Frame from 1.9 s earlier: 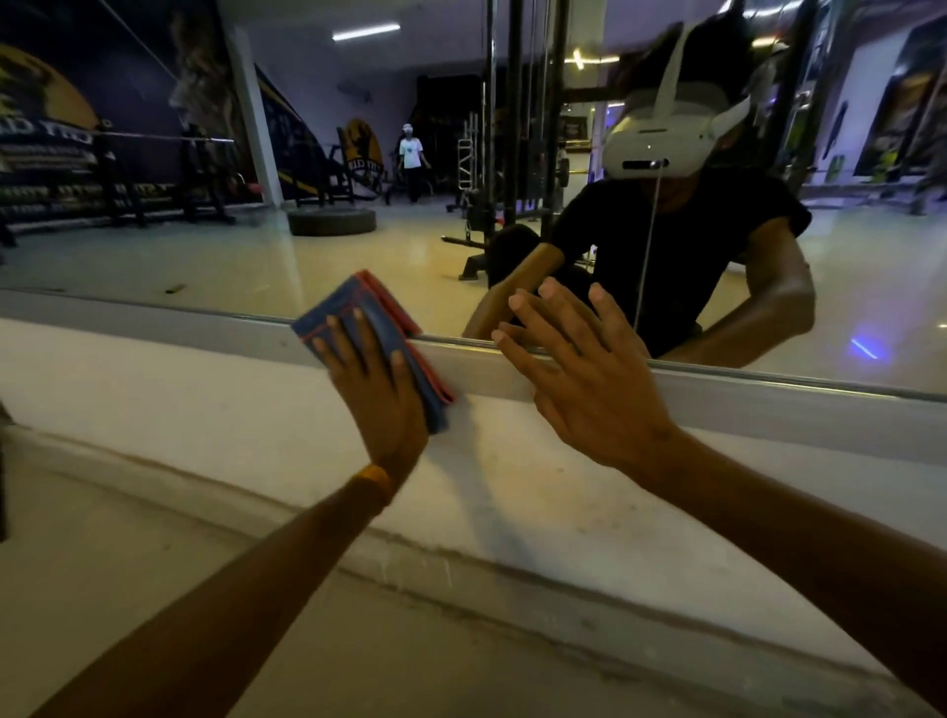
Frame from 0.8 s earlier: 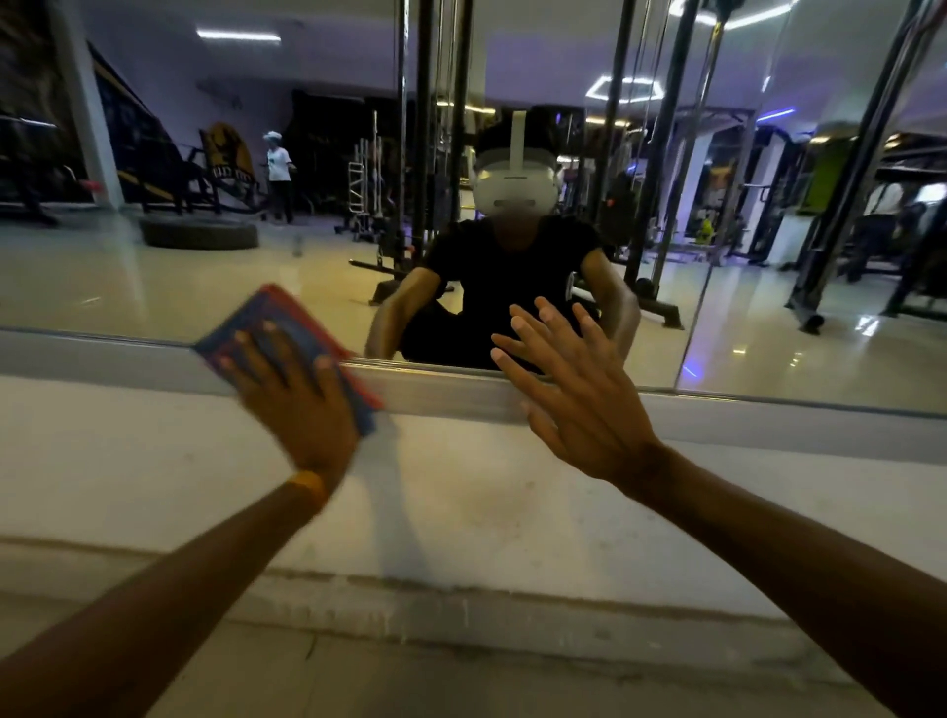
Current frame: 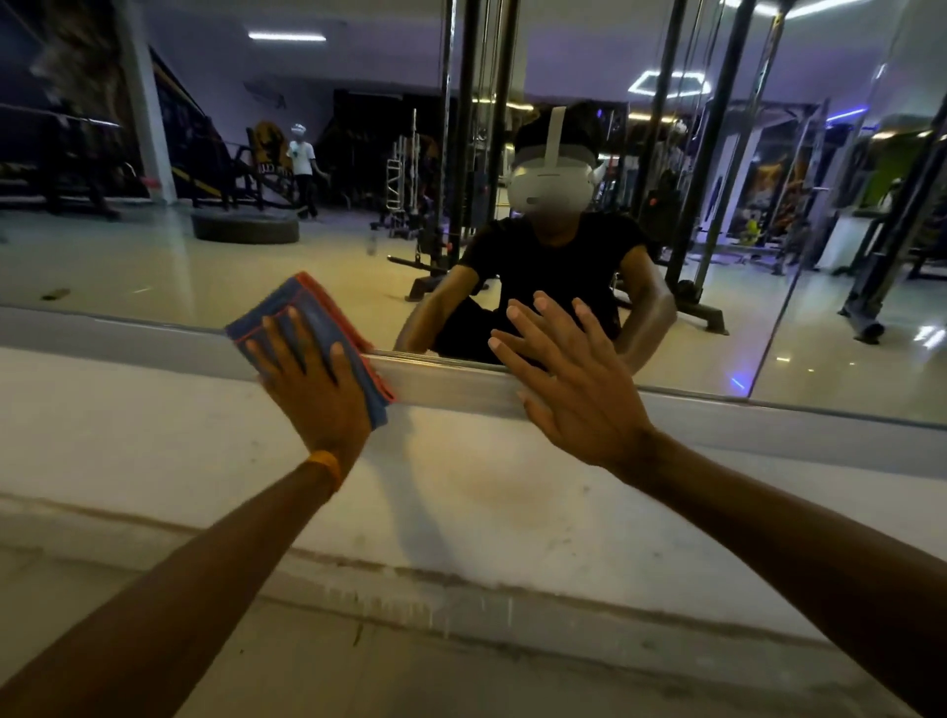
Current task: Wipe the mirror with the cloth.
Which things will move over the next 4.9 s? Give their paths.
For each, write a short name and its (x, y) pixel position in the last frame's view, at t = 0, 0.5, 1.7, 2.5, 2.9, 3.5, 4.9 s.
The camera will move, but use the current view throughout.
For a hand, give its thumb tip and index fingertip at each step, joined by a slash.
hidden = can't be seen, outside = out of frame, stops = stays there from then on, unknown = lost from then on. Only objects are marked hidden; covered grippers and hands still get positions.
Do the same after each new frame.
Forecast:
blue cloth with red trim: (309, 348) (303, 359) (200, 333) (210, 343) (172, 341) (194, 341) (3, 310)
left hand: (335, 344)/(285, 321) (325, 345)/(273, 328) (220, 329)/(173, 309) (231, 340)/(195, 311) (189, 340)/(157, 314) (214, 345)/(172, 319) (17, 305)/outside
right hand: (520, 385)/(502, 329) (517, 385)/(502, 331) (443, 382)/(426, 330) (358, 383)/(334, 337) (339, 382)/(315, 337) (343, 382)/(318, 337) (249, 361)/(219, 319)

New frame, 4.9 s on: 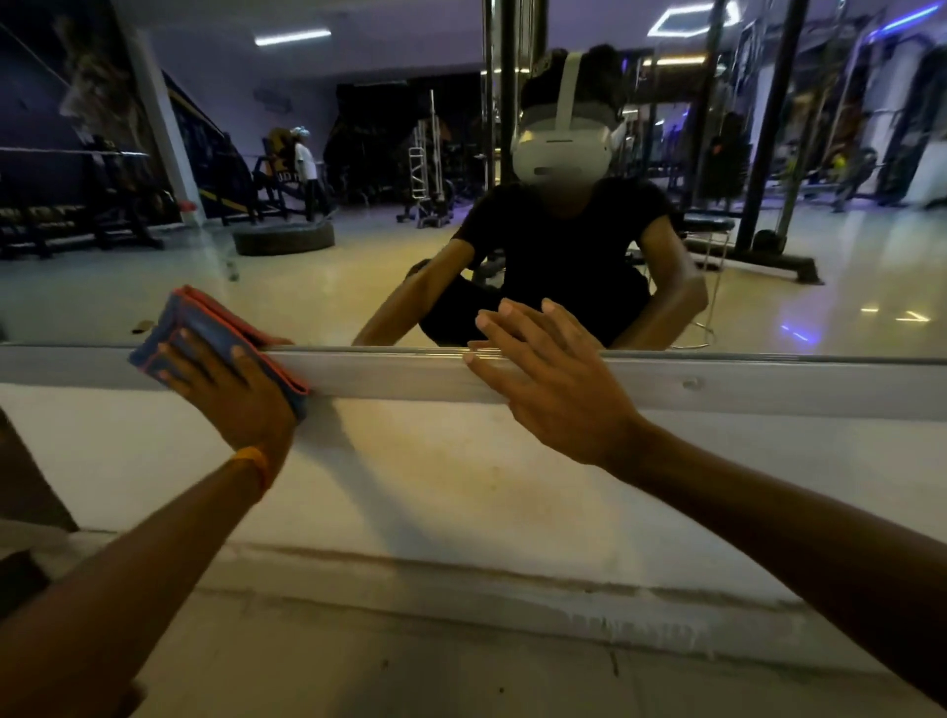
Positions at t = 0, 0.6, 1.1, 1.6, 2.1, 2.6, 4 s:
blue cloth with red trim: (219, 355) (168, 350) (173, 345) (188, 355) (195, 352) (233, 355) (132, 357)
left hand: (236, 348)/(187, 342) (191, 340)/(142, 333) (203, 332)/(148, 329) (199, 344)/(163, 326) (206, 349)/(164, 332) (252, 348)/(205, 326) (163, 356)/(117, 330)
right hand: (506, 382)/(476, 339) (457, 378)/(420, 329) (428, 376)/(389, 322) (394, 365)/(363, 313) (379, 363)/(352, 315) (382, 363)/(352, 314) (299, 369)/(274, 317)

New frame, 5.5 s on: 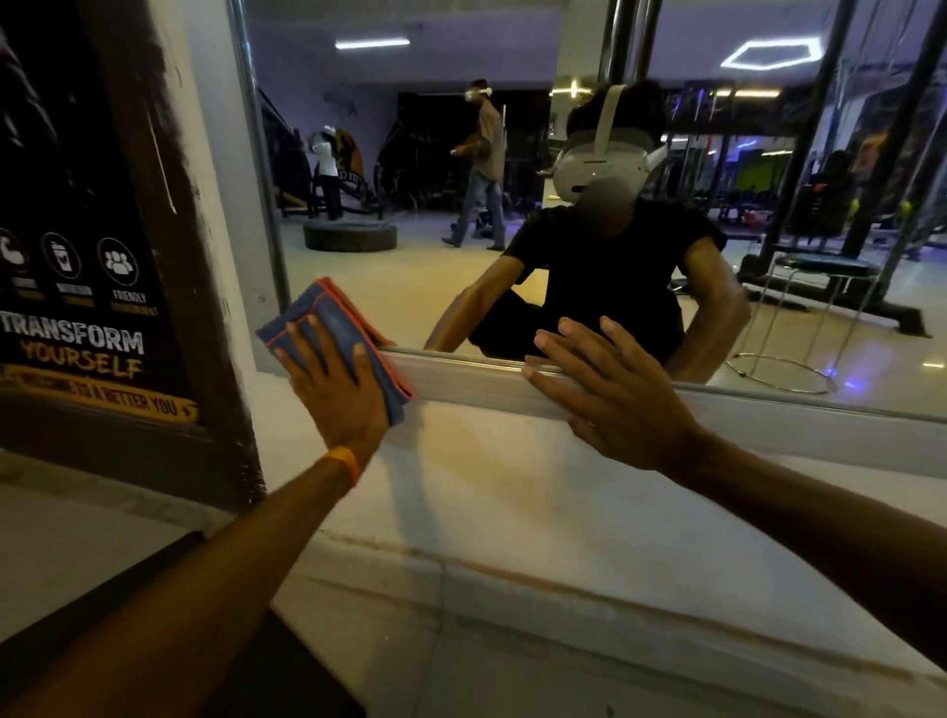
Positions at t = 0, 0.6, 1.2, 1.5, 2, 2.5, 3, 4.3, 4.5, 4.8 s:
blue cloth with red trim: (336, 348) (306, 357) (274, 330) (273, 307) (255, 242) (242, 174) (250, 194) (223, 56) outside outside
left hand: (359, 348)/(308, 328) (308, 339)/(260, 337) (283, 320)/(233, 307) (301, 301)/(250, 265) (286, 243)/(247, 190) (275, 176)/(239, 117) (281, 200)/(250, 137) (258, 65)/(235, 1) outside outside
right hand: (562, 398)/(535, 350) (511, 390)/(484, 344) (471, 384)/(441, 336) (426, 361)/(391, 315) (383, 307)/(361, 259) (380, 236)/(357, 181) (385, 200)/(370, 139) (368, 7)/outside (362, 2)/outside outside

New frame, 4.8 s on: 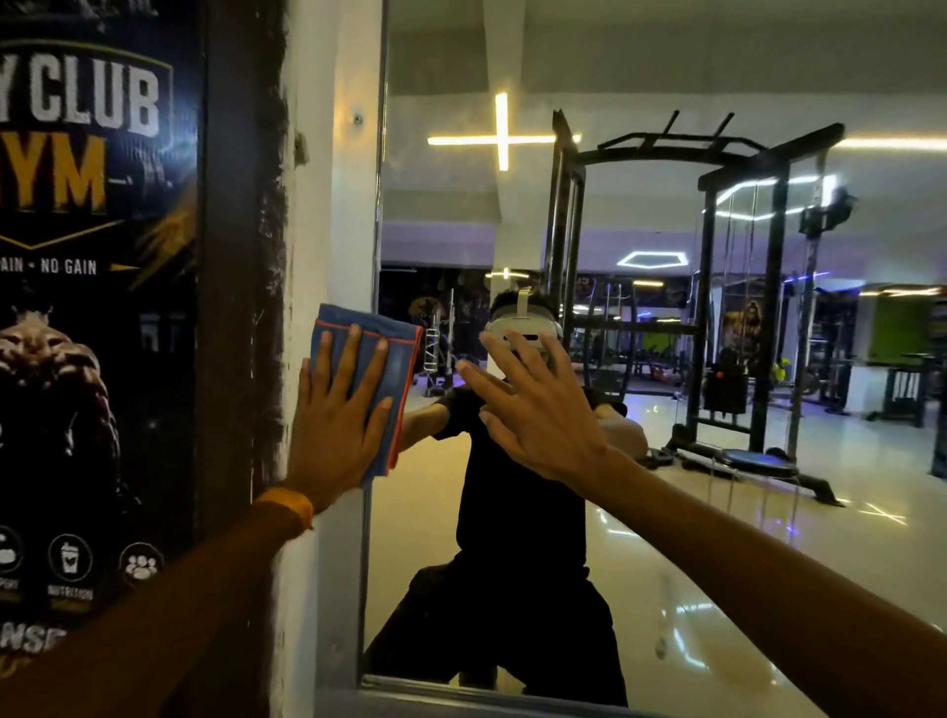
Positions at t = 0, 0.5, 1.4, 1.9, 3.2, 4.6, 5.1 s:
blue cloth with red trim: (363, 388) (361, 402) (361, 391) (363, 368) (364, 280) (370, 114) (372, 91)
left hand: (391, 396)/(372, 341) (390, 408)/(368, 352) (387, 390)/(363, 337) (391, 368)/(367, 319) (395, 279)/(373, 224) (399, 115)/(372, 60) (399, 101)/(382, 50)
right hand: (482, 410)/(469, 360) (471, 368)/(461, 315) (480, 378)/(477, 325) (484, 429)/(480, 377) (462, 294)/(457, 249) (470, 180)/(464, 133) (479, 134)/(461, 87)

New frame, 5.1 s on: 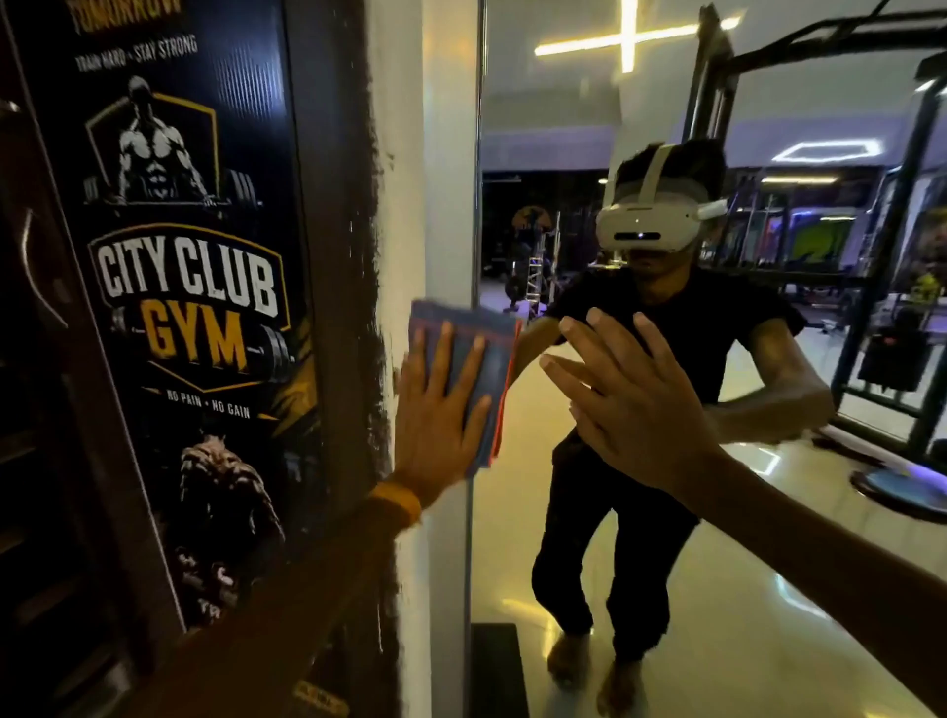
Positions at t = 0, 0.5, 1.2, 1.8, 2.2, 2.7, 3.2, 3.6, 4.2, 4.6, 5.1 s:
blue cloth with red trim: (462, 385) (459, 342) (466, 44) outside outside outside outside outside outside outside outside
left hand: (489, 389)/(471, 328) (490, 348)/(472, 290) (504, 43)/outside outside outside outside outside outside outside outside outside
right hand: (576, 393)/(557, 343) (590, 320)/(567, 261) (613, 167)/(592, 98) (634, 33)/outside (616, 39)/outside outside outside outside outside outside outside

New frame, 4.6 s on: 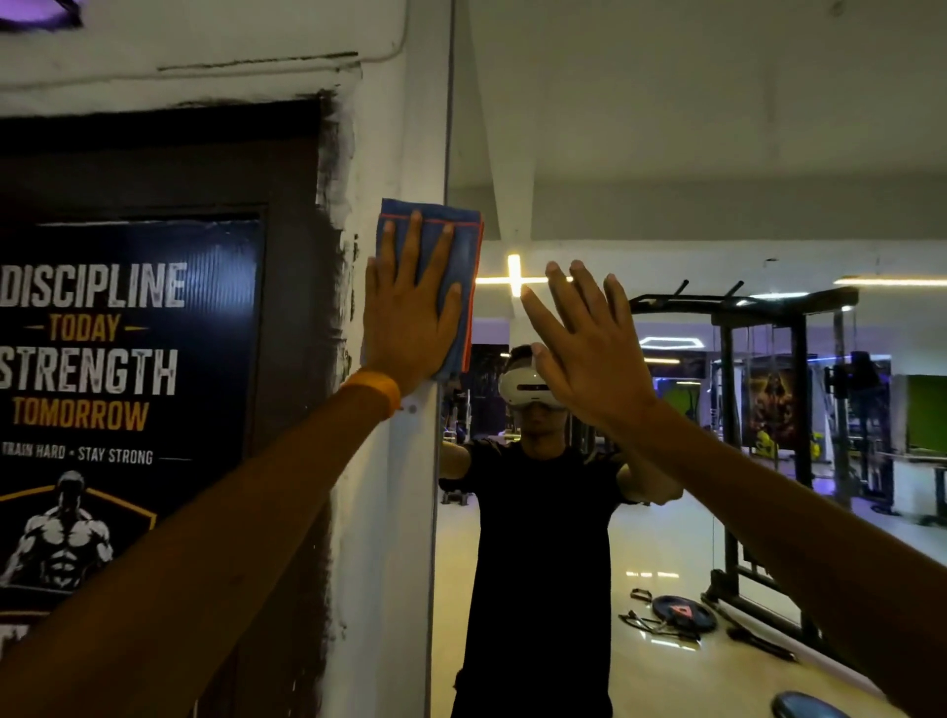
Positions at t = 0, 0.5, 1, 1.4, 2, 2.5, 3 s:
blue cloth with red trim: (429, 289) (430, 261) (433, 200) (430, 220) (434, 130) (436, 123) (428, 248)
left hand: (460, 278)/(431, 232) (463, 252)/(434, 204) (470, 187)/(438, 143) (464, 214)/(441, 161) (464, 116)/(438, 59) (463, 109)/(442, 49) (475, 254)/(435, 185)
right hand: (532, 343)/(533, 289) (537, 298)/(537, 248) (536, 289)/(540, 246) (523, 231)/(522, 186) (520, 229)/(522, 185) (516, 188)/(519, 140) (515, 231)/(524, 177)

